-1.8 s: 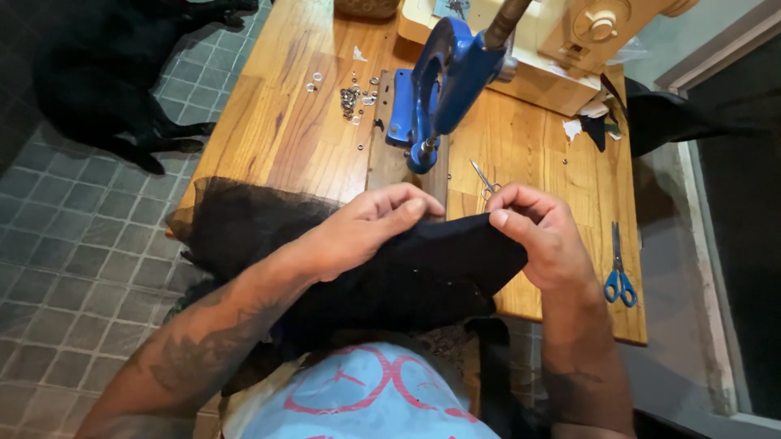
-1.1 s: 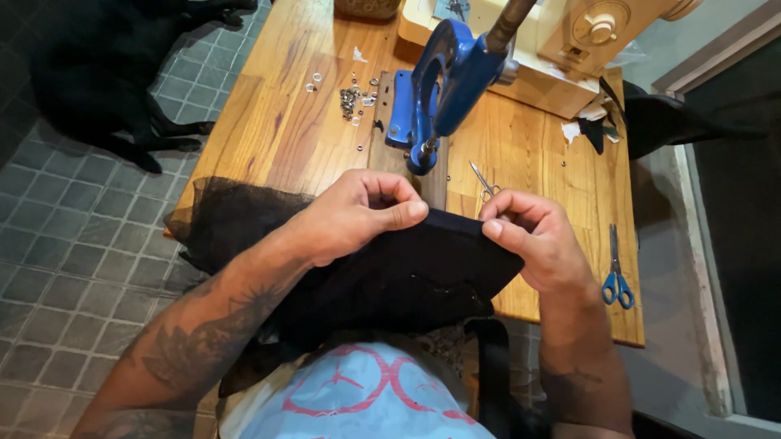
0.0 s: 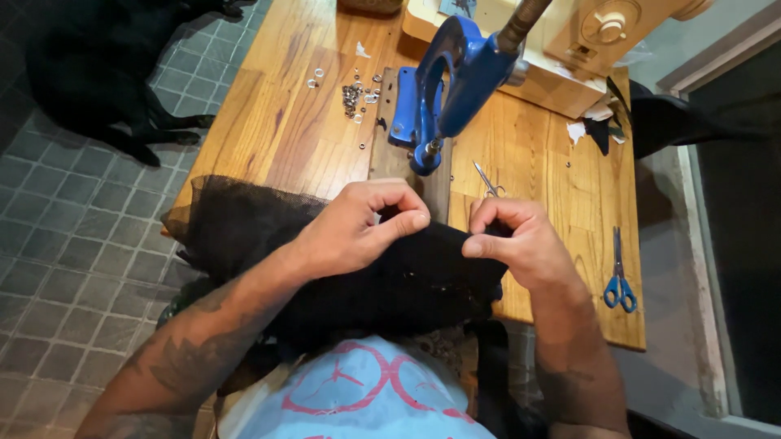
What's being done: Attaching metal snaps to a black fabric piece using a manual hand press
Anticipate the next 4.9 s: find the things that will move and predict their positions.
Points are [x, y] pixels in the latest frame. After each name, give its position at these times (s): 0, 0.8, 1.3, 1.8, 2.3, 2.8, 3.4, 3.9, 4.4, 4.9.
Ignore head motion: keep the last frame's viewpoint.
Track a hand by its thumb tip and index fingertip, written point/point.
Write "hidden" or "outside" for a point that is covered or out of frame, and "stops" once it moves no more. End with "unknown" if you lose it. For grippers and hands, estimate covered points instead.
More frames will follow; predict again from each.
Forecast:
black fabric garment with tulle: [378, 283] [379, 259] [380, 256] [380, 257] [380, 257] [385, 257] [384, 256] [387, 262] stops
left hand: [430, 216]/[425, 225] [421, 195]/[416, 194] [354, 119]/[354, 112] [348, 116]/[342, 109] [435, 138]/[436, 121] [446, 148]/[445, 136] [442, 148]/[445, 130] [449, 196]/[439, 178] [424, 189]/[426, 189] [439, 205]/[437, 193]
right hand: [463, 250]/[479, 242] [441, 190]/[464, 197] [445, 191]/[462, 202] [447, 192]/[465, 202] [447, 192]/[465, 202] [450, 192]/[468, 202] [450, 192]/[468, 203] [453, 187]/[470, 195] [448, 190]/[471, 196] [446, 191]/[473, 195]

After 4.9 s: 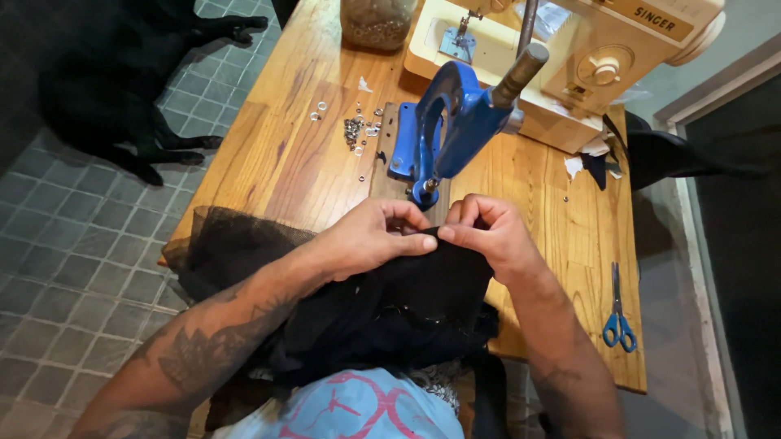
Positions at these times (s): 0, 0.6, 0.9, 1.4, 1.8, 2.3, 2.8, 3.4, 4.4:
black fabric garment with tulle: [378, 302] [370, 292] [371, 291] [372, 284] [380, 281] [382, 281] [385, 284] [378, 283] [376, 285]
left hand: [434, 245]/[432, 232] [414, 212]/[419, 222] [426, 220]/[424, 218] [421, 185]/[418, 186] [419, 184]/[417, 186] [423, 184]/[417, 187] stops
right hand: [441, 232]/[468, 236] [433, 220]/[457, 220] [431, 218]/[459, 218] [421, 183]/[446, 187] [428, 181]/[429, 175] [427, 184]/[426, 182] [433, 184]/[436, 198] [433, 192]/[441, 199] unknown

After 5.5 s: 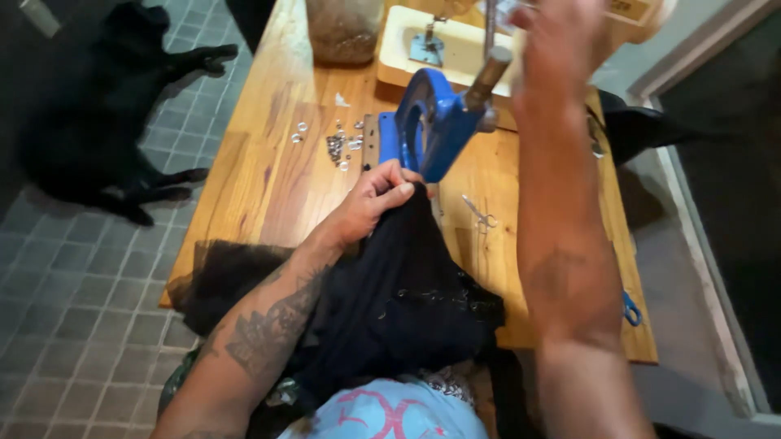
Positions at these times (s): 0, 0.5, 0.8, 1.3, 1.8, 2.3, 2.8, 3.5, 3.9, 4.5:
metal lever of the blue hand press: [491, 22] [504, 40] [515, 55] [548, 100] [500, 176] [518, 190] outside [488, 21] stops
left hand: [411, 188]/[396, 194] [410, 190]/[403, 193] [411, 190]/[404, 193] [410, 189]/[396, 195] [409, 190]/[396, 196] [412, 190]/[397, 194] [412, 188]/[399, 193] [419, 191]/[408, 192] [418, 200]/[417, 200] [406, 233]/[422, 231]

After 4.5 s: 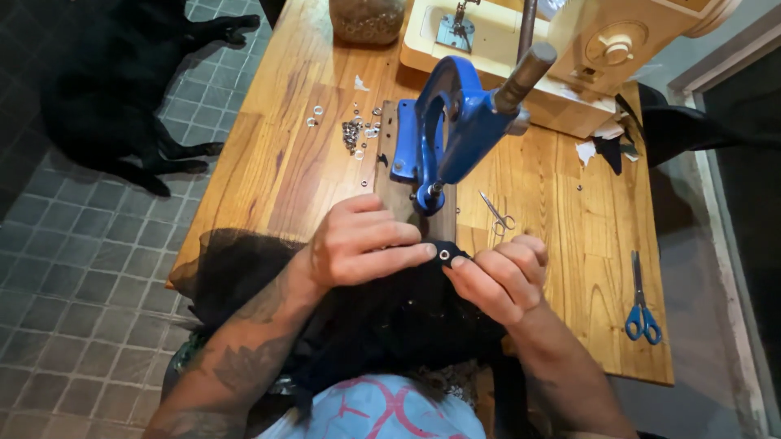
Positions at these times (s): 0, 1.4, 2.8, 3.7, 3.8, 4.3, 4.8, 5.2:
black fabric garment with tulle: [384, 317] [385, 323] [384, 333] [388, 335] [388, 335] [387, 331] [390, 328] [383, 327]
small metal snap ring: [444, 255] [447, 251] [481, 250] hidden hidden hidden hidden hidden
left hand: [415, 257]/[433, 253] [439, 254]/[439, 249] [411, 293]/[412, 271] [418, 268]/[418, 278] [418, 268]/[418, 278] [441, 273]/[439, 260] [434, 269]/[435, 258] [423, 265]/[427, 253]
right hand: [452, 262]/[454, 260] [456, 253]/[451, 252] [455, 271]/[460, 259] [454, 271]/[458, 261] [455, 266]/[460, 258] [452, 268]/[454, 261] [452, 275]/[468, 268] [434, 261]/[457, 259]

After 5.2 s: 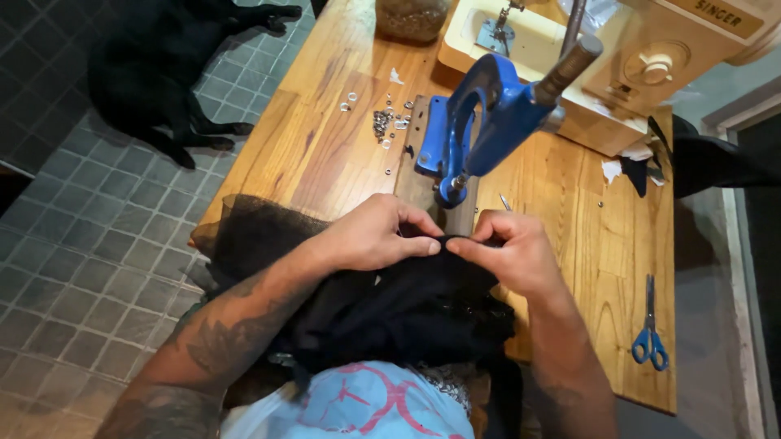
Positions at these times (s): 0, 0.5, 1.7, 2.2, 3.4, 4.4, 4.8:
black fabric garment with tulle: [390, 305] [392, 297] [397, 289] [399, 290] [394, 293] [401, 300] [400, 299]
small metal snap ring: hidden hidden hidden hidden [417, 122] [467, 177] [467, 176]
left hand: [438, 249]/[442, 239] [373, 126]/[377, 117] [372, 131]/[374, 123] [370, 117]/[372, 112] [415, 130]/[418, 121] [462, 179]/[470, 171] [461, 177]/[468, 167]
right hand: [448, 248]/[471, 250] [441, 223]/[458, 231] [440, 227]/[456, 230] stops

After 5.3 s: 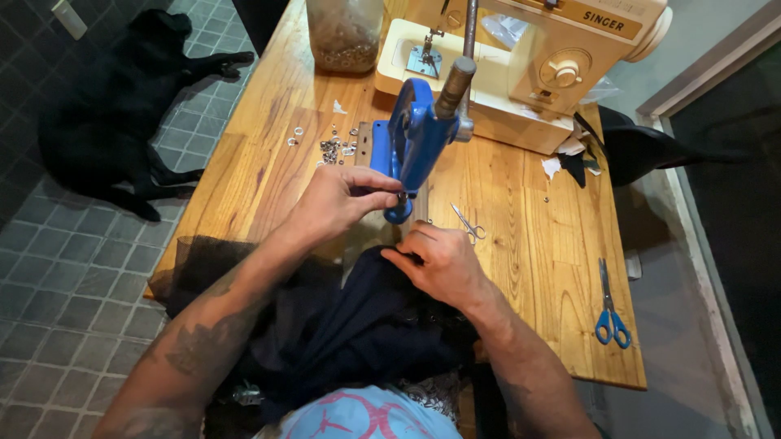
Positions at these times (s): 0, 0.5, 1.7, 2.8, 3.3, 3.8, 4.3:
black fabric garment with tulle: [354, 323] [374, 317] [398, 320] [387, 312] [385, 310] [383, 304] [391, 305]
left hand: [395, 201]/[400, 186] [365, 351]/[362, 282] [344, 360]/[344, 318] [395, 238]/[399, 229] [394, 226]/[395, 227] [390, 204]/[391, 205] [390, 201]/[388, 205]
right hand: [384, 251]/[402, 252] [389, 244]/[412, 251] [471, 198]/[493, 210] [409, 223]/[436, 223] [411, 230]/[434, 227] [393, 198]/[409, 196] [413, 204]/[410, 189]

